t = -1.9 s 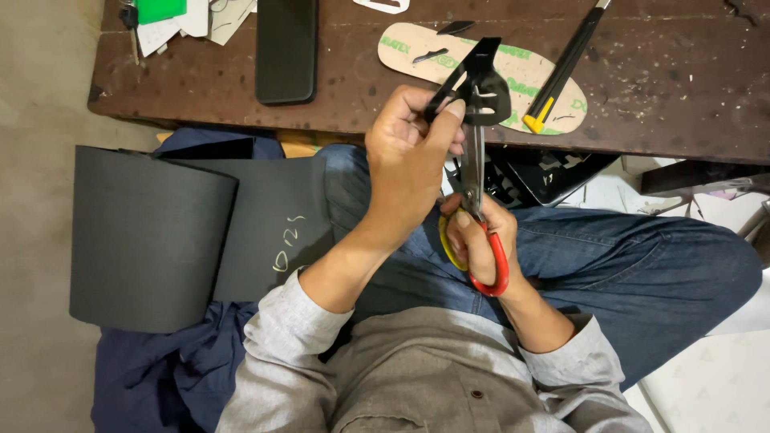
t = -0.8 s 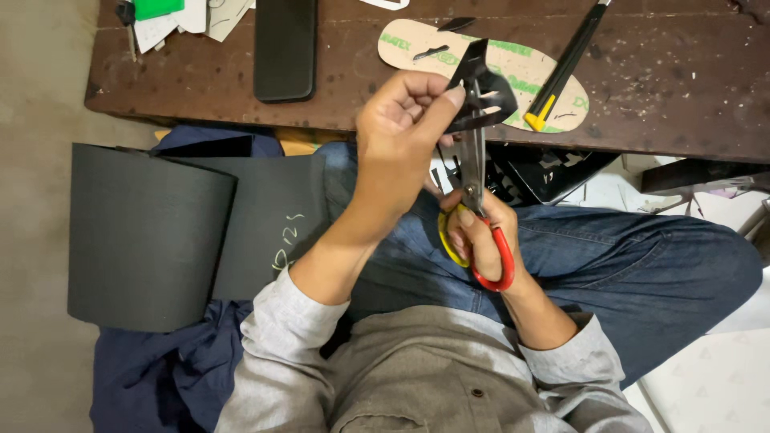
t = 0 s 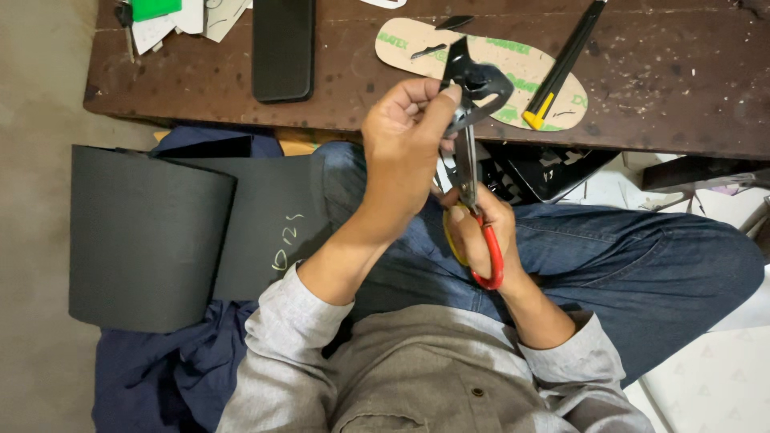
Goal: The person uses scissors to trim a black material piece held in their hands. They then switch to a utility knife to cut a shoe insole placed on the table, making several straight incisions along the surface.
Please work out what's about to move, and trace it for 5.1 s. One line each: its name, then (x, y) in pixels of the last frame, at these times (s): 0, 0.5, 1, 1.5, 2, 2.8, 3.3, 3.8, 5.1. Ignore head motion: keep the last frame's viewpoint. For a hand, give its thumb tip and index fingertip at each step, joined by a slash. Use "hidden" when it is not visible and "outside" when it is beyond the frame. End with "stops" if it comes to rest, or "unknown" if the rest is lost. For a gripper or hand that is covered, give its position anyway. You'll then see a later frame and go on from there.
black triangular cutout piece: (473, 87) (456, 79) (472, 89) (471, 90) (464, 88) (458, 109) (477, 116) (506, 95) (482, 75)
left hand: (454, 89)/(447, 95) (433, 79)/(429, 90) (453, 89)/(448, 96) (454, 94)/(452, 98) (445, 92)/(445, 96) (441, 74)/(439, 68) (452, 88)/(447, 81) (473, 109)/(468, 114) (451, 87)/(445, 87)
right hand: (454, 208)/(446, 209) (446, 212)/(437, 204) (453, 206)/(445, 202) (451, 210)/(439, 207) (447, 211)/(439, 203) (450, 211)/(445, 210) (456, 212)/(444, 203) (472, 217)/(442, 202) (465, 214)/(443, 209)

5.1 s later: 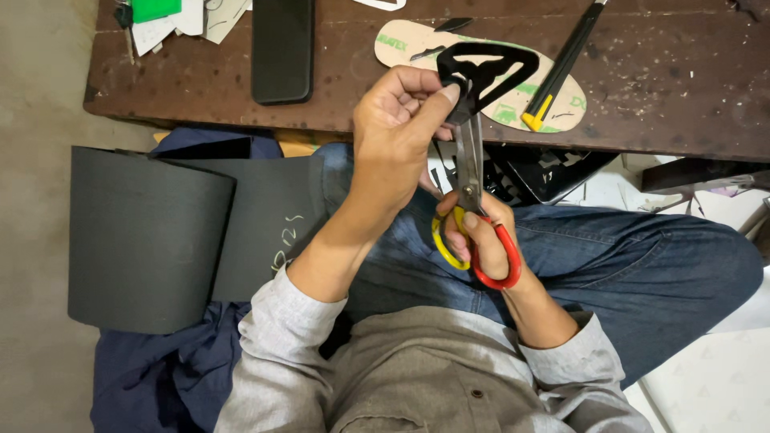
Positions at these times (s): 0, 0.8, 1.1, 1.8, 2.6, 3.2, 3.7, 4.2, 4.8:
scissors with red and yellow handles: (470, 195) (471, 193) (469, 195) (468, 194) (482, 185) (527, 184) (534, 179) (543, 180) (546, 183)
black triangular cutout piece: (481, 76) (473, 71) (477, 84) (474, 93) (448, 94) (487, 166) (487, 164) (501, 165) (503, 166)
left hand: (451, 88)/(444, 88) (447, 86)/(436, 91) (449, 92)/(442, 90) (445, 96)/(443, 93) (424, 107)/(422, 100) (464, 175)/(460, 181) (465, 174)/(466, 188) outside outside
right hand: (465, 214)/(442, 209) (457, 209)/(447, 204) (458, 213)/(444, 205) (461, 216)/(443, 205) (466, 201)/(450, 191) (491, 199)/(489, 198) (497, 198)/(494, 194) (506, 197)/(511, 192) (509, 197)/(513, 194)

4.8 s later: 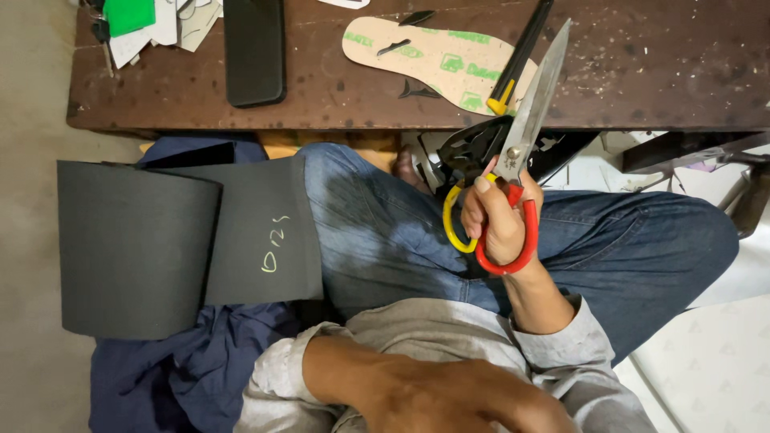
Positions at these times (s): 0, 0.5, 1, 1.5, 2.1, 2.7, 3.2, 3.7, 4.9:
scissors with red and yellow handles: (511, 160) (511, 164) (514, 155) (536, 158) outside outside stops
black triangular cutout piece: (472, 147) (469, 150) (457, 139) (409, 40) (400, 29) (406, 42) outside outside outside
left hand: outside (433, 167)/(427, 141) (420, 143)/(426, 151) (367, 39)/(372, 41) (361, 33)/(366, 40) (379, 44)/(379, 45) (343, 32)/(344, 16) (395, 56)/(377, 25) (343, 49)/(344, 17)
right hand: (482, 179)/(487, 175) (480, 182)/(479, 179) (484, 175)/(477, 166) (500, 176)/(501, 157) outside (410, 51)/(401, 12) outside (410, 19)/(404, 13) (402, 122)/(391, 104)

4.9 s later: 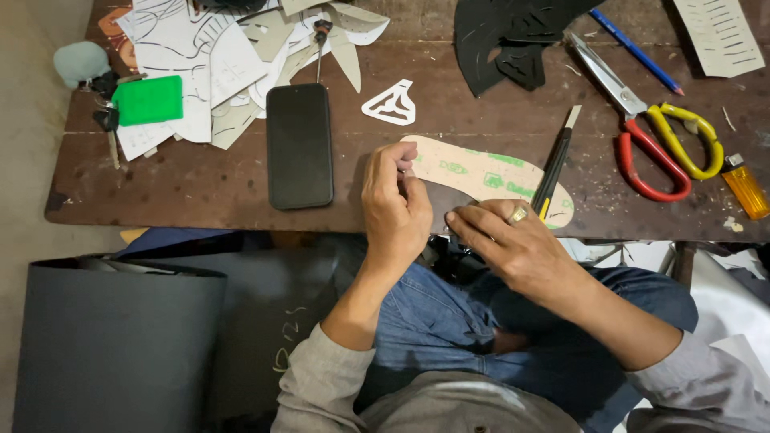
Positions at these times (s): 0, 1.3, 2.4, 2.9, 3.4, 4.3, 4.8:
black and yellow utility knife: (555, 166) (555, 166) (551, 173) (519, 127) (615, 71) (625, 135) (601, 157)
off-white perforated pattern piece: hidden hidden hidden hidden hidden outside (546, 153)
left hand: (405, 172)/(414, 149) (406, 170)/(414, 157) (420, 170)/(417, 151) (422, 170)/(422, 153) (424, 165)/(423, 149) (426, 11)/outside (545, 149)/(566, 118)
right hand: (463, 240)/(449, 221) (454, 203)/(452, 176) (585, 172)/(539, 149) (561, 121)/(567, 127) (613, 121)/(620, 111) (620, 122)/(609, 97) (557, 148)/(571, 130)

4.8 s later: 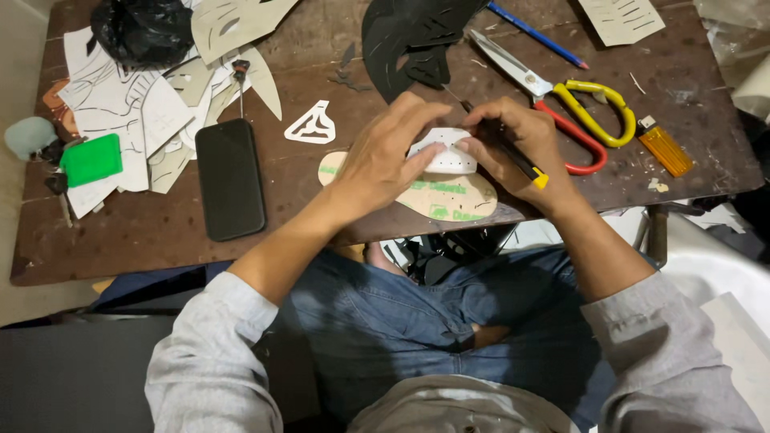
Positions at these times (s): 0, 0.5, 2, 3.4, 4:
black and yellow utility knife: (503, 144) (517, 136) (462, 222) (449, 208) (450, 207)
tan insole with green print: (415, 190) (415, 190) (389, 168) stops
off-white perforated pattern piece: (445, 150) (437, 140) (399, 161) (395, 154) (396, 154)
left hand: (440, 147)/(451, 115) (421, 149)/(428, 130) (378, 177)/(393, 179) (402, 197)/(404, 175) (403, 196)/(405, 175)
right hand: (458, 144)/(465, 125) (467, 131)/(479, 113) (437, 214)/(438, 199) (418, 185)/(420, 180) (419, 185)/(420, 182)

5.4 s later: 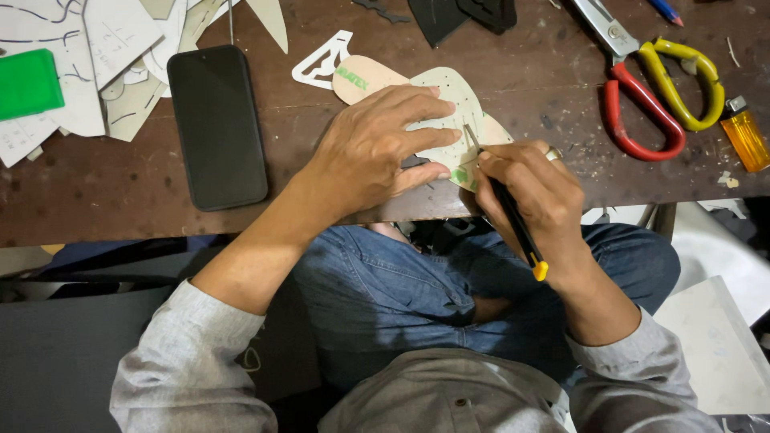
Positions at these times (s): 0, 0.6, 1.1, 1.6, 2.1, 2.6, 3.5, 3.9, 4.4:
black and yellow utility knife: (507, 204) (511, 217) (538, 210) (518, 190) (509, 197) (510, 208) (532, 208) (526, 183) (516, 221)
off-white perforated pattern piece: (445, 115) (448, 116) (446, 117) (445, 114) (444, 115) (447, 116) (446, 116) (449, 130) (449, 134)
left hand: (449, 172)/(451, 141) (448, 172)/(451, 141) (448, 171)/(453, 141) (449, 170)/(454, 140) (449, 172)/(452, 140) (449, 171)/(451, 141) (448, 170)/(453, 140) (441, 173)/(449, 154) (442, 183)/(441, 161)
right hand: (473, 167)/(475, 169) (475, 180)/(478, 181) (492, 170)/(495, 166) (477, 152)/(480, 150) (472, 161)/(475, 160) (477, 170)/(478, 172) (489, 169)/(492, 168) (485, 150)/(486, 140) (483, 188)/(486, 184)

